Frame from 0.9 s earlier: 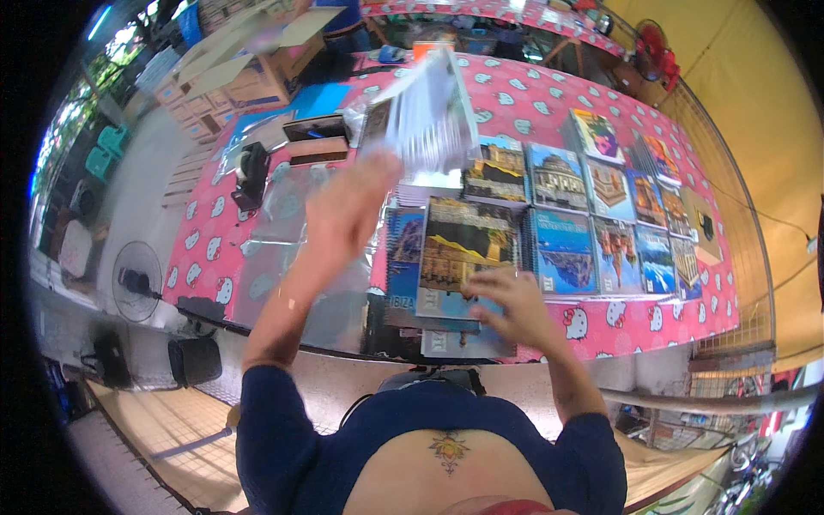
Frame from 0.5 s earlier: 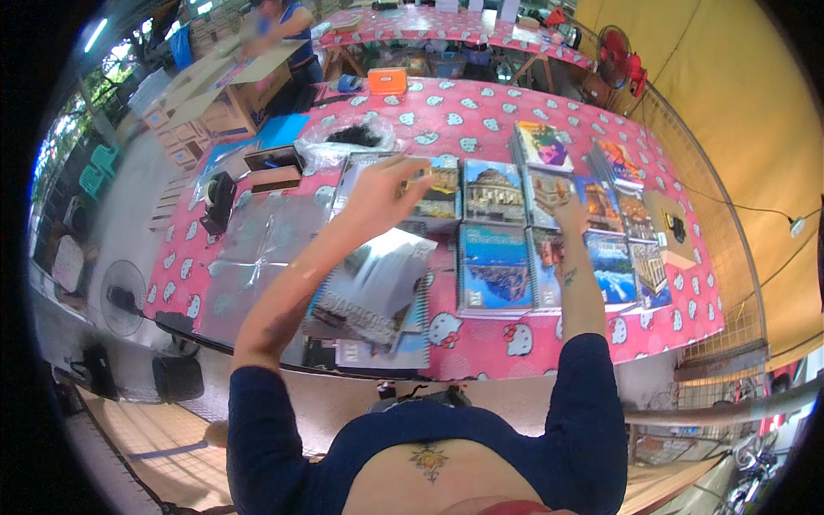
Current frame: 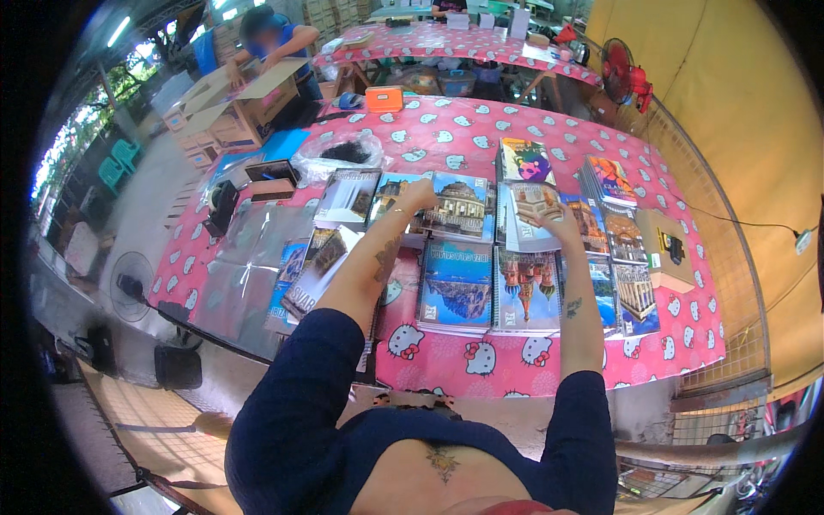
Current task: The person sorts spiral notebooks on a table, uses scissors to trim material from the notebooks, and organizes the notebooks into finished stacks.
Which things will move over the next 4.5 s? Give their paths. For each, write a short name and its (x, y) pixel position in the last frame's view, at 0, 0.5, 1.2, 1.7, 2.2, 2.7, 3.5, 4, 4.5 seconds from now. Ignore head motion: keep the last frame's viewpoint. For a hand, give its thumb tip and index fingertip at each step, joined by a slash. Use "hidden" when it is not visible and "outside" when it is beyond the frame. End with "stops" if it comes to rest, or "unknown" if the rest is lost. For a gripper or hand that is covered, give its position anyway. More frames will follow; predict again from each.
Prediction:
spiral notebook with domed museum cover: (462, 206) (435, 173) (310, 284) (294, 292) (312, 289) (319, 286) (314, 286) (315, 280) (290, 289)
spiral notebook with stone arch cover: (533, 215) (500, 226) (301, 322) hidden hidden hidden hidden hidden hidden
stack of assorted spiral notebooks: (309, 290) (309, 290) (307, 323) (298, 316) (316, 307) (321, 311) (317, 305) (317, 299) (290, 308)
left hand: (432, 200)/(423, 197) (424, 159)/(419, 164) (277, 264)/(280, 250) (275, 299)/(269, 286) (331, 357)/(329, 358) (273, 259)/(312, 261) (309, 339)/(317, 337) (315, 339)/(325, 332) (237, 315)/(254, 283)
right hand: (530, 214)/(554, 201) (534, 234)/(541, 222) (366, 277)/(387, 254) (319, 221)/(347, 192) (303, 244)/(326, 232) (381, 258)/(365, 247) (301, 246)/(318, 238) (307, 248)/(326, 249) (358, 236)/(378, 212)

